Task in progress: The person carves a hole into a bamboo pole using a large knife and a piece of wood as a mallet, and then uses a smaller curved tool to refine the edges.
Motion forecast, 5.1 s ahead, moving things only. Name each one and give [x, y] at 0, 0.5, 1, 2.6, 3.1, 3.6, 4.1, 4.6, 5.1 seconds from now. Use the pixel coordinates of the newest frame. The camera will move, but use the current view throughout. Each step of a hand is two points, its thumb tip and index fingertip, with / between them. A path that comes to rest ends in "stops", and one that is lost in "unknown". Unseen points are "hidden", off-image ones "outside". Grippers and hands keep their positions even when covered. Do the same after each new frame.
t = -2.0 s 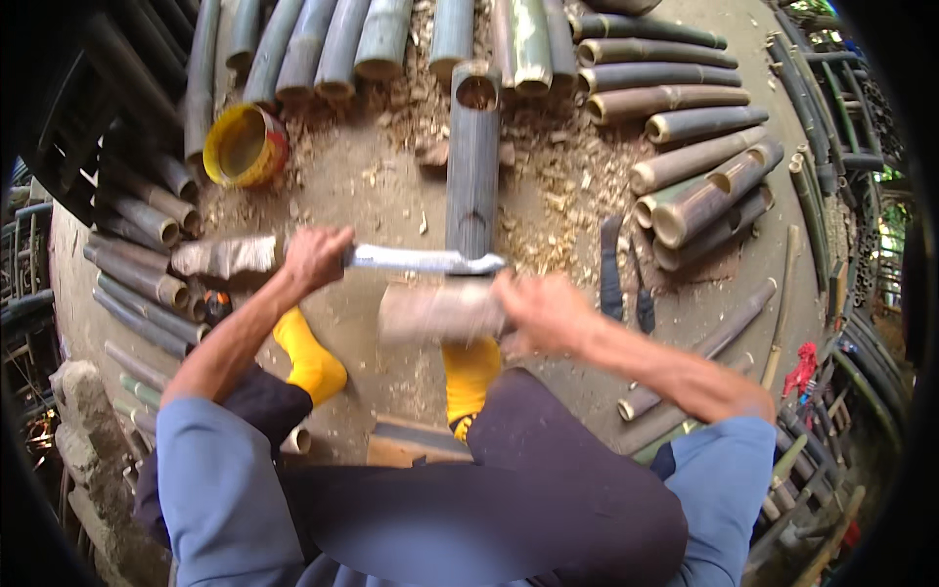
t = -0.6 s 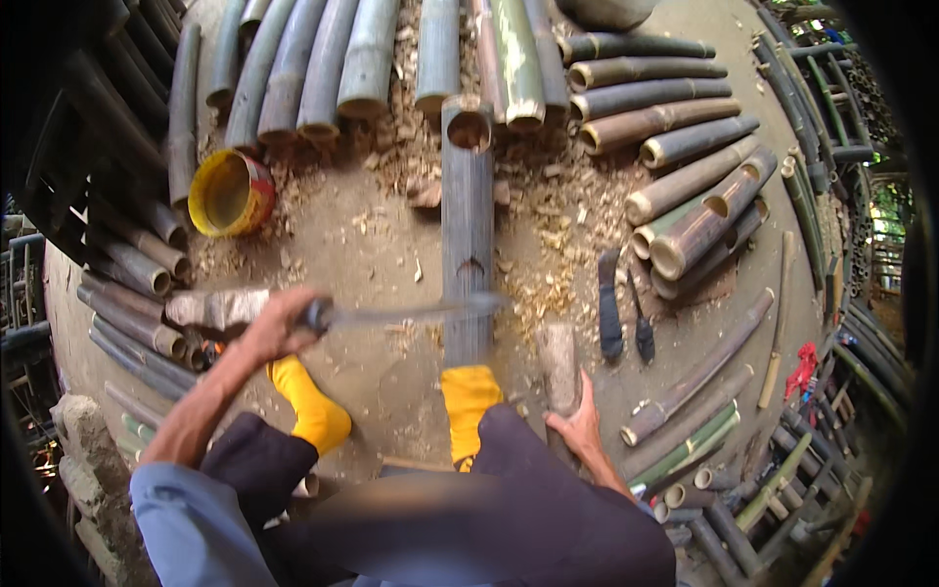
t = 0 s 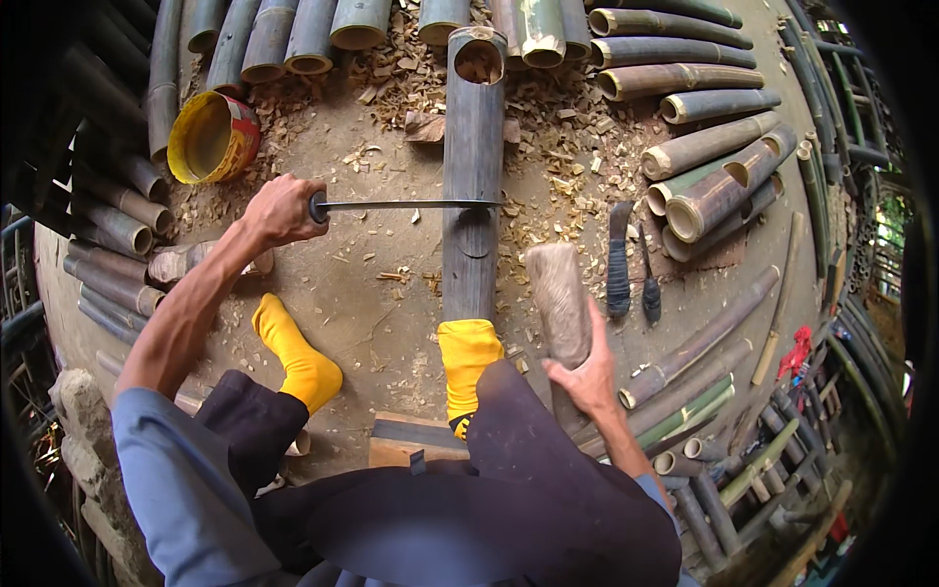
large machete knife: [384, 204] [386, 201] [390, 205] [384, 229] [393, 277] [388, 263] [389, 248] [348, 162] [386, 203]
wooden mallet club: [562, 320] [526, 151] [575, 108] [549, 319] [570, 327] [457, 367] [480, 288] [540, 247] [550, 255]
left hand: [318, 222]/[308, 209] [317, 218]/[311, 206] [315, 226]/[308, 215] [327, 261]/[322, 242] [321, 283]/[319, 265] [316, 261]/[318, 247] [322, 251]/[322, 241] [324, 208]/[321, 195] [321, 228]/[319, 212]
right hand: [550, 360]/[597, 295] [541, 206]/[549, 93] [560, 118]/[554, 38] [534, 356]/[564, 331] [547, 364]/[579, 332] [521, 371]/[499, 332] [517, 326]/[514, 282] [548, 313]/[572, 252] [541, 297]/[586, 221]

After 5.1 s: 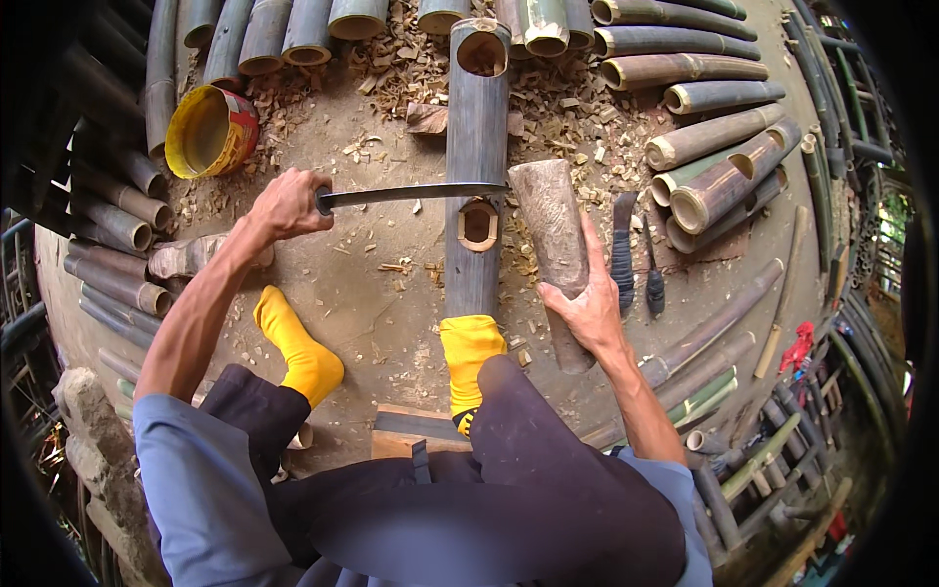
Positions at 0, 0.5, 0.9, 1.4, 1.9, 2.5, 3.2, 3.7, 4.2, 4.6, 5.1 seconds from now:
large machete knife: [389, 194] [387, 199] [388, 200] [384, 204] [386, 225] [381, 255] [380, 241] [363, 226] [371, 214] [359, 282] [409, 209]
wooden mallet club: [556, 247] [548, 253] [513, 205] [503, 149] [563, 199] [539, 295] [468, 272] [563, 220] [571, 203] [525, 202] [604, 233]
left hand: [323, 219]/[321, 203] [317, 219]/[310, 207] [317, 216]/[314, 208] [313, 224]/[310, 215] [326, 244]/[323, 235] [307, 252]/[309, 243] [305, 237]/[309, 229] [281, 259]/[289, 238] [304, 242]/[296, 229] [303, 264]/[300, 252] [336, 230]/[328, 220]
right hand: [547, 289]/[593, 212] [543, 295]/[584, 219] [530, 259]/[542, 168] [522, 214]/[535, 100] [550, 251]/[600, 162] [545, 345]/[582, 279] [518, 306]/[477, 256] [553, 282]/[597, 201] [565, 262]/[614, 177] [546, 265]/[549, 172] [574, 288]/[617, 215]

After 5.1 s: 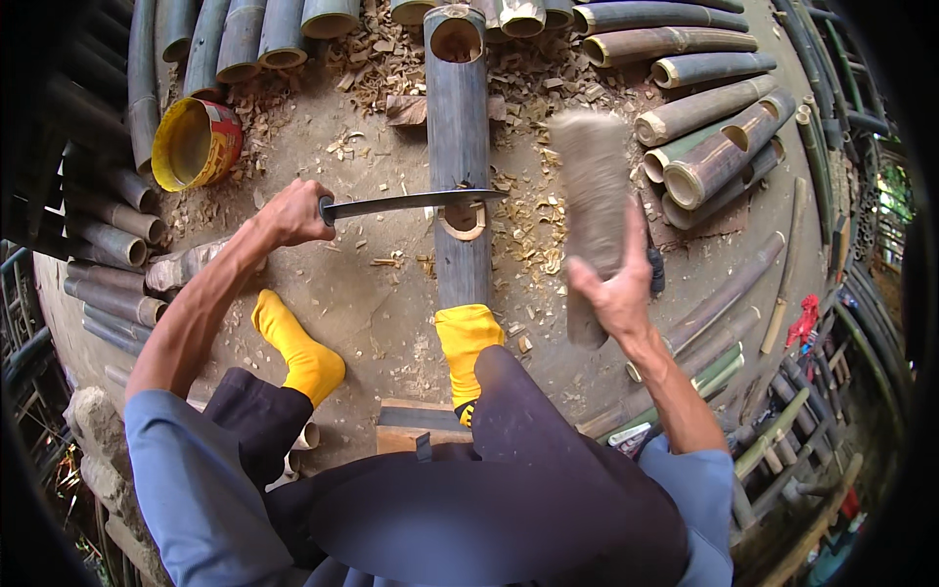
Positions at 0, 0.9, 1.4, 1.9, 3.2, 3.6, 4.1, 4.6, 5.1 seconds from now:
large machete knife: [393, 203] [392, 235] [378, 235] [544, 175] [596, 139] stops
wooden mallet club: [593, 213] [512, 295] [468, 255] [544, 266] stops
dark bamboo pole with carved holes: [461, 156] [461, 156] [461, 156] [461, 156] [448, 146] [433, 187] [458, 193] [492, 190] [491, 200]
small wooden support block: [411, 110] [411, 110] [411, 110] [411, 110] [404, 117] [393, 209] [439, 198] stops
left hand: [323, 230]/[315, 220] [319, 234]/[325, 220] [318, 234]/[321, 223] [550, 302]/[537, 254] [405, 121]/[425, 98] [401, 197]/[396, 166] [426, 239]/[387, 226] [500, 280]/[473, 255] [512, 299]/[483, 272]
right hand: [564, 271]/[605, 193] [529, 330]/[561, 277] [491, 318]/[498, 251] [495, 326]/[536, 274] [441, 259]/[487, 217] [453, 293]/[487, 243] [510, 281]/[526, 251] [481, 299]/[490, 283] [486, 358]/[490, 344]

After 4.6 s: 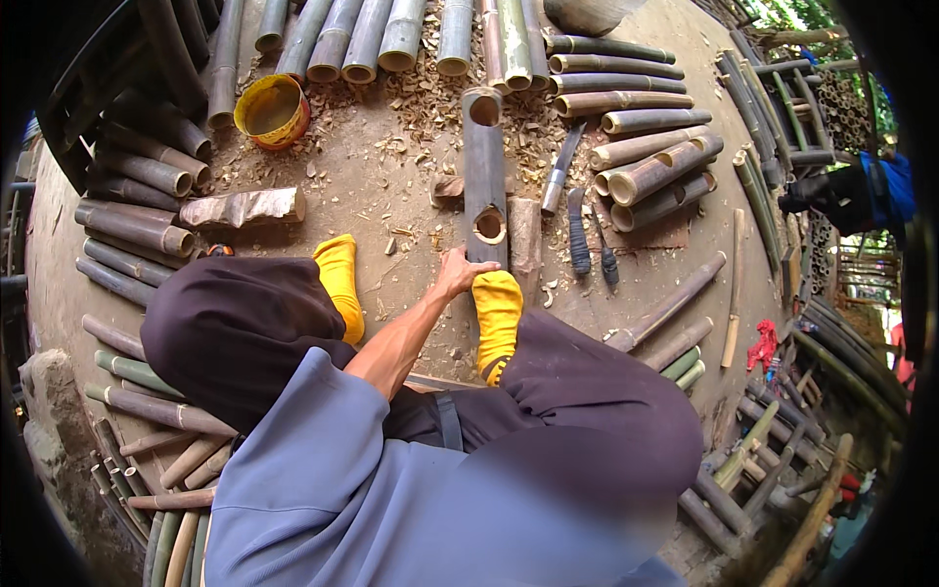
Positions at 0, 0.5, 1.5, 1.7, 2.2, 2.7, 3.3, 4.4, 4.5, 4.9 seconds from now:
curved carving knife with black wrapped handle: [578, 233] [578, 233] [578, 233] [578, 233] [578, 233] [571, 206] [593, 252] [283, 87] [327, 51] [542, 238]
pale green bamboo pole: [514, 37] [514, 37] [514, 37] [514, 37] [515, 29] [506, 1] stops
left hand: [487, 262]/[465, 251] [497, 276]/[472, 263] [479, 279]/[462, 272] [478, 281]/[456, 276] [481, 289]/[464, 280] [486, 281]/[472, 272] [468, 261]/[454, 252] [440, 223]/[437, 218] [445, 220]/[442, 214] [441, 237]/[438, 231]
right hand: [471, 279]/[477, 272] [470, 341]/[473, 332] [543, 170]/[547, 159] [515, 103]/[531, 112] [504, 61]/[502, 63] [566, 205]/[577, 194] [586, 270]/[599, 252] [311, 90]/[307, 74] [367, 65]/[368, 51] [554, 256]/[547, 253]

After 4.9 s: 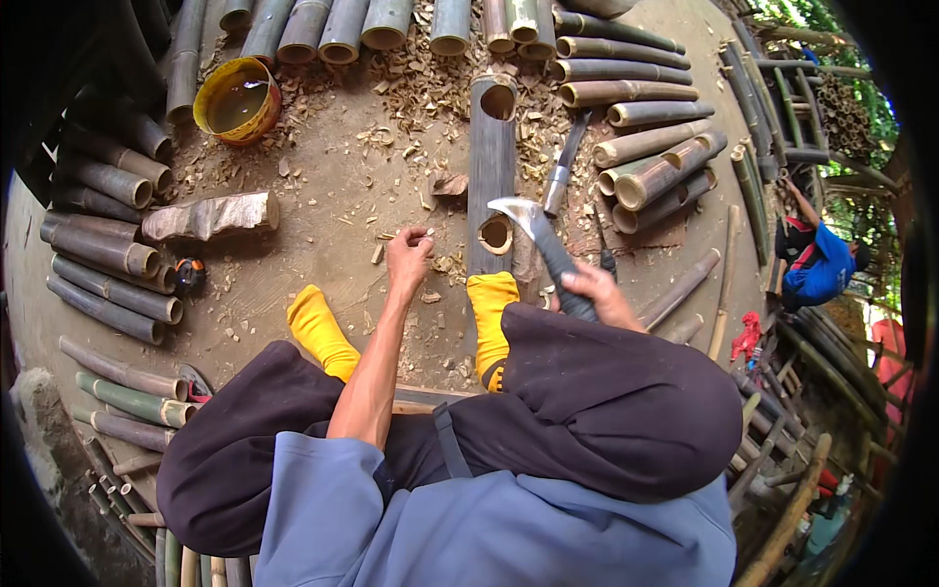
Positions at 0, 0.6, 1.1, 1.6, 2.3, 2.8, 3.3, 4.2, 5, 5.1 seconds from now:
curved carving knife with black wrapped handle: [549, 252] [550, 271] [312, 76] [256, 99] [545, 251] [530, 260] [570, 259] [556, 215] [539, 203] [555, 185]
left hand: [428, 237]/[424, 229] [428, 255]/[423, 247] [425, 256]/[420, 247] [403, 243]/[397, 238] [420, 261]/[415, 253] [420, 262]/[415, 254] [456, 246]/[440, 233] [516, 249]/[537, 249] [511, 239]/[524, 252] [498, 234]/[515, 236]
right hand: [564, 276]/[554, 268] [539, 305]/[532, 306] [307, 116]/[307, 101] [281, 128]/[281, 116] [509, 296]/[504, 294] [502, 305]/[498, 300] [529, 304]/[528, 298] [561, 260]/[528, 242] [540, 260]/[521, 235] [527, 240]/[516, 224]

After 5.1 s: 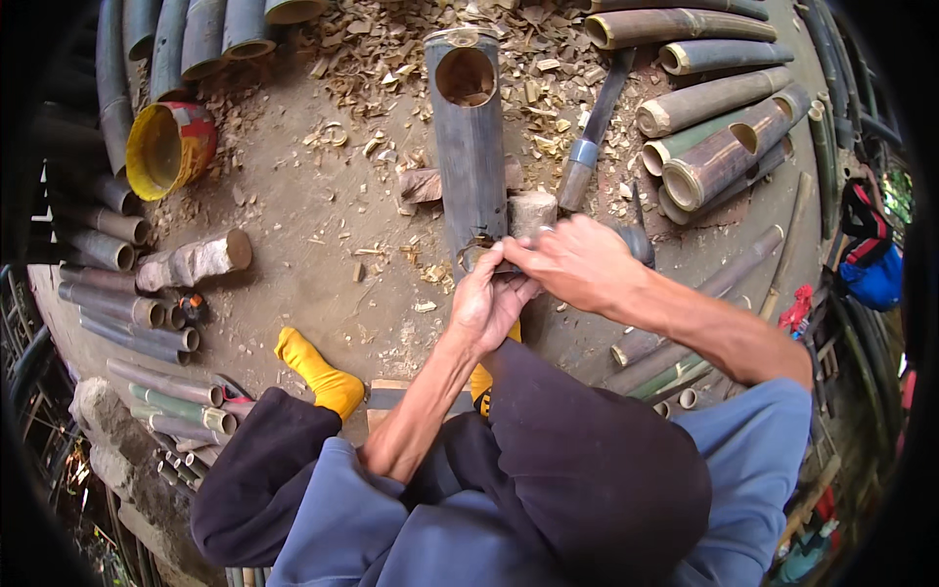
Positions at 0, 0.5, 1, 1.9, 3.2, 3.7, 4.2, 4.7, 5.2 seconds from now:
curved carving knife with black wrapped handle: [550, 254] [504, 303] [545, 227] [517, 240] [463, 353] [422, 342] [477, 357] [398, 280] [394, 311]
left hand: [498, 249]/[522, 248] [501, 281]/[515, 295] [492, 248]/[515, 238] [531, 321]/[512, 285] [440, 377]/[425, 358] [376, 349]/[378, 333] [487, 377]/[464, 365] [364, 292]/[365, 267] [383, 334]/[377, 312]
right hand: [532, 266]/[519, 242] [516, 325]/[505, 293] [527, 254]/[503, 238] [534, 303]/[546, 240] [448, 352]/[426, 346] [425, 343]/[406, 318] [473, 359]/[466, 357] [407, 288]/[401, 261] [412, 311]/[387, 297]

